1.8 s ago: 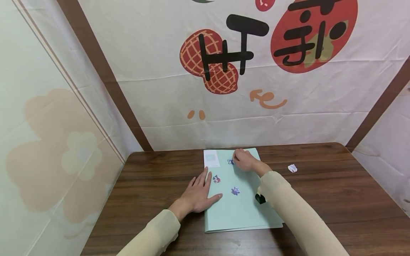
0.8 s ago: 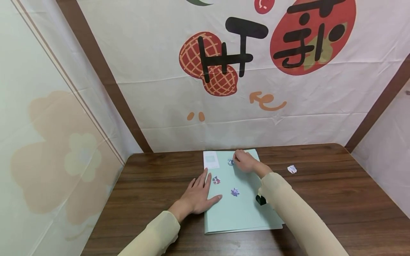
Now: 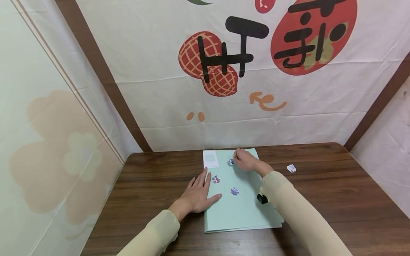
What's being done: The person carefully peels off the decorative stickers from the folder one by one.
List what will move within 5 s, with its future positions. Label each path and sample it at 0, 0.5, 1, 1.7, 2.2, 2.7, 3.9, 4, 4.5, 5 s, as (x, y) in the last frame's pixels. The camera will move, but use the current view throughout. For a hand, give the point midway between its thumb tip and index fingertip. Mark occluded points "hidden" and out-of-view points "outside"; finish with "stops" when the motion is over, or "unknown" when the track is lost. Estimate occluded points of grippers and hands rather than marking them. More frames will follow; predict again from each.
blue and white cartoon sticker: (231, 162) (234, 165) (246, 166) (264, 166) (281, 168) (293, 171) (301, 181) (301, 182) hidden hidden
right hand: (226, 159) (227, 162) (239, 162) (256, 161) (273, 164) (285, 167) (293, 178) (292, 177) (273, 166) (251, 168)

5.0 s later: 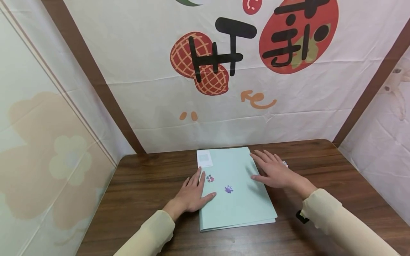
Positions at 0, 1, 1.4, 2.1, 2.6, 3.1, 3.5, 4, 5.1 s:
right hand: (242, 164) (220, 173) (215, 175) (205, 175) stops

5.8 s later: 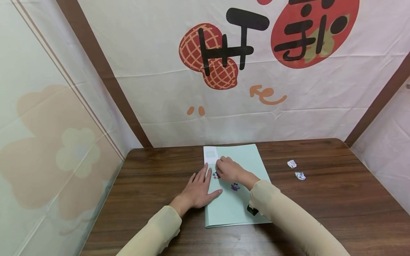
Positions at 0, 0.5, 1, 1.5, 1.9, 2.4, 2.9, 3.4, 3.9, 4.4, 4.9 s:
pink and purple cartoon sticker: (217, 175) (217, 175) (216, 174) (217, 174) (217, 174) (217, 174) (217, 172) (218, 172) (226, 170) (239, 172) (256, 174)
right hand: (209, 170) (209, 171) (210, 170) (210, 170) (210, 169) (211, 169) (210, 169) (211, 170) (217, 170) (231, 172) (247, 173)

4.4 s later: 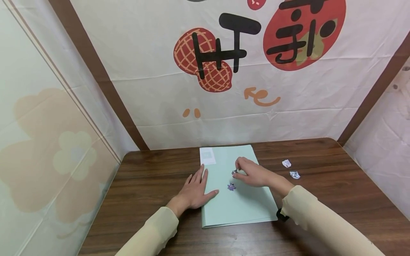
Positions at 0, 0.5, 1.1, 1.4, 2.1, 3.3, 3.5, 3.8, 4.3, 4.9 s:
pink and purple cartoon sticker: (234, 173) (251, 175) (271, 177) (282, 182) (295, 188) stops
right hand: (226, 172) (243, 173) (263, 176) (273, 179) (286, 185) (283, 180) (279, 175) (265, 171) (242, 173) (227, 179)

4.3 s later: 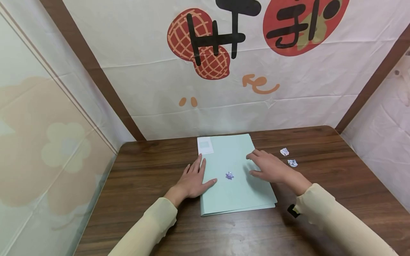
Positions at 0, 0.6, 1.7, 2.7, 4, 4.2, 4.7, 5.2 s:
right hand: (240, 165) (225, 171) (221, 174) stops

